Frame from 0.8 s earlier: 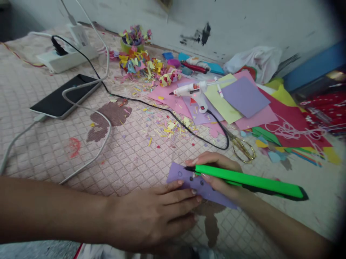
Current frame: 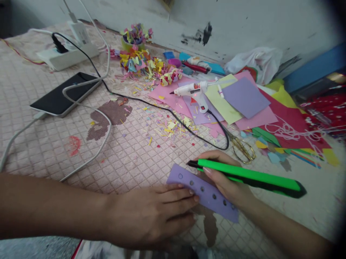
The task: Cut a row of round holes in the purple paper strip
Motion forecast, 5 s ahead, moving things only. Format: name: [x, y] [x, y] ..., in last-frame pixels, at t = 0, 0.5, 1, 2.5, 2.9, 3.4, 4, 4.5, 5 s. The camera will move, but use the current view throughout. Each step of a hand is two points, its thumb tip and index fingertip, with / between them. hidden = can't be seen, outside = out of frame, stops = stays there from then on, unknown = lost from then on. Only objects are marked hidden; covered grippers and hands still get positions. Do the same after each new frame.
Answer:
green utility knife: [246, 176] [252, 186] [233, 165] [239, 180] [238, 180] [238, 179] [242, 181] [240, 182] [240, 183]
right hand: [203, 167]/[199, 160] [201, 173]/[197, 165] [195, 165]/[192, 156] [197, 180]/[188, 174] [197, 179]/[189, 175] [195, 183]/[187, 174] [198, 178]/[190, 173] [197, 180]/[189, 176] [195, 181]/[187, 177]

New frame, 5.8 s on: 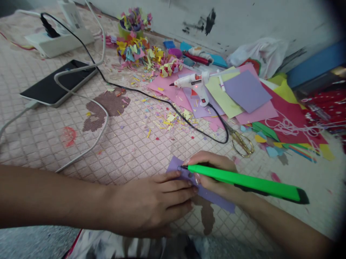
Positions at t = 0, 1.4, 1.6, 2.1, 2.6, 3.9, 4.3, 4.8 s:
green utility knife: [244, 182] [246, 188] [248, 191] [273, 184] [267, 188] [253, 185] [264, 198] [257, 204]
purple paper strip with holes: [200, 185] [200, 185] [200, 185] [200, 177] [199, 178] [197, 178] [195, 182] [191, 181]
left hand: [176, 235]/[192, 208] [174, 235]/[191, 208] [174, 232]/[192, 208] [183, 227]/[196, 194] [179, 179]/[185, 164] [177, 186]/[176, 166] [173, 185]/[179, 167] [173, 184]/[178, 168]
right hand: [194, 171]/[188, 168] [195, 172]/[187, 169] [195, 174]/[187, 170] [210, 164]/[208, 155] [205, 171]/[201, 164] [199, 172]/[193, 167] [200, 178]/[195, 173] [196, 181]/[189, 177]

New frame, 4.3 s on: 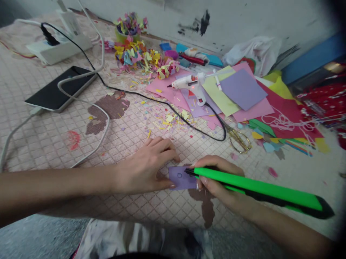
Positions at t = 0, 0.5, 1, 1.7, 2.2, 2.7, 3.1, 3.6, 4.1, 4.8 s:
green utility knife: [257, 189] [251, 196] [251, 198] [249, 196] [243, 175] [244, 161] [258, 153] [261, 191] [251, 200] [248, 200]
purple paper strip with holes: [195, 178] [191, 178] [190, 178] [190, 178] [192, 177] [197, 175] [199, 171] [194, 165] stops
left hand: [174, 183]/[179, 165] [174, 182]/[178, 166] [174, 182]/[177, 165] [173, 181]/[178, 166] [175, 180]/[176, 167] [173, 188]/[192, 168] [174, 186]/[196, 178] [180, 189]/[195, 168] [170, 182]/[192, 168] [171, 182]/[192, 167]
right hand: [199, 175]/[194, 170] [195, 178]/[189, 174] [195, 179]/[188, 174] [194, 179]/[187, 175] [196, 172]/[192, 168] [213, 168]/[207, 160] [228, 152]/[224, 149] [202, 177]/[197, 174] [197, 180]/[188, 178] [195, 179]/[187, 178]

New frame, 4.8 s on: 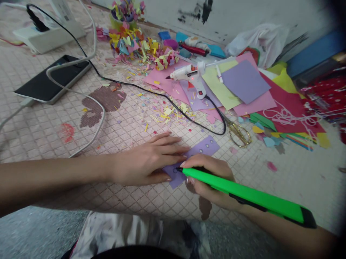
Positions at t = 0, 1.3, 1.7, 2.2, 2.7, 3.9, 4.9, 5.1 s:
green utility knife: [246, 193] [247, 195] [252, 190] [246, 192] [245, 193] [243, 189] [250, 153] [253, 150]
left hand: [169, 175]/[190, 160] [170, 176]/[190, 163] [170, 177]/[190, 163] [169, 176]/[191, 163] [171, 177]/[190, 163] [170, 177]/[188, 161] [172, 185]/[185, 164] [173, 185]/[179, 161]
right hand: [193, 172]/[184, 172] [192, 174]/[183, 172] [195, 171]/[187, 171] [193, 172]/[185, 172] [192, 174]/[183, 172] [191, 172]/[183, 172] [211, 148]/[207, 143] [212, 148]/[210, 142]

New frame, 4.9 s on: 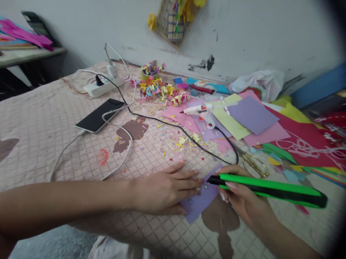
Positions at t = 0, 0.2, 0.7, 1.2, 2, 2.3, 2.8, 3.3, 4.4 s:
green utility knife: [266, 189] [268, 185] [269, 213] [261, 219] [258, 221] [259, 227] [259, 221] [265, 217] [270, 204]
purple paper strip with holes: [203, 193] [200, 184] [200, 182] [199, 180] stops
left hand: [189, 216]/[200, 193] [190, 216]/[194, 189] [188, 210]/[202, 187] [189, 211]/[200, 186] [190, 211]/[200, 186] [191, 211]/[200, 186] [190, 211]/[200, 186] [192, 216]/[200, 186] [187, 208]/[198, 189]
right hand: [226, 179]/[222, 173] [227, 179]/[224, 172] [215, 201]/[208, 193] [210, 202]/[201, 199] [207, 202]/[198, 200] [207, 204]/[197, 203] [208, 203]/[198, 201] [211, 203]/[204, 198] [220, 196]/[216, 186]

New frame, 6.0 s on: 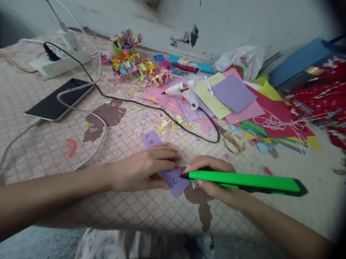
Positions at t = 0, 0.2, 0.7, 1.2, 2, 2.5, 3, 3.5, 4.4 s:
green utility knife: [243, 181] [241, 188] [235, 187] [228, 172] [223, 173] [223, 174] [224, 179] [224, 181] [225, 181]
left hand: [173, 185]/[184, 172] [171, 179]/[182, 171] [172, 177]/[183, 170] [171, 179]/[184, 181] [172, 178]/[185, 180] [171, 177]/[183, 179] [171, 177]/[186, 182] [172, 178]/[187, 182] [172, 177]/[183, 179]
right hand: [196, 180]/[188, 175] [192, 183]/[183, 179] [191, 184]/[182, 180] [193, 184]/[183, 178] [191, 189]/[180, 180] [191, 191]/[178, 182] [204, 199]/[181, 185] [200, 198]/[180, 187] [200, 201]/[181, 190]

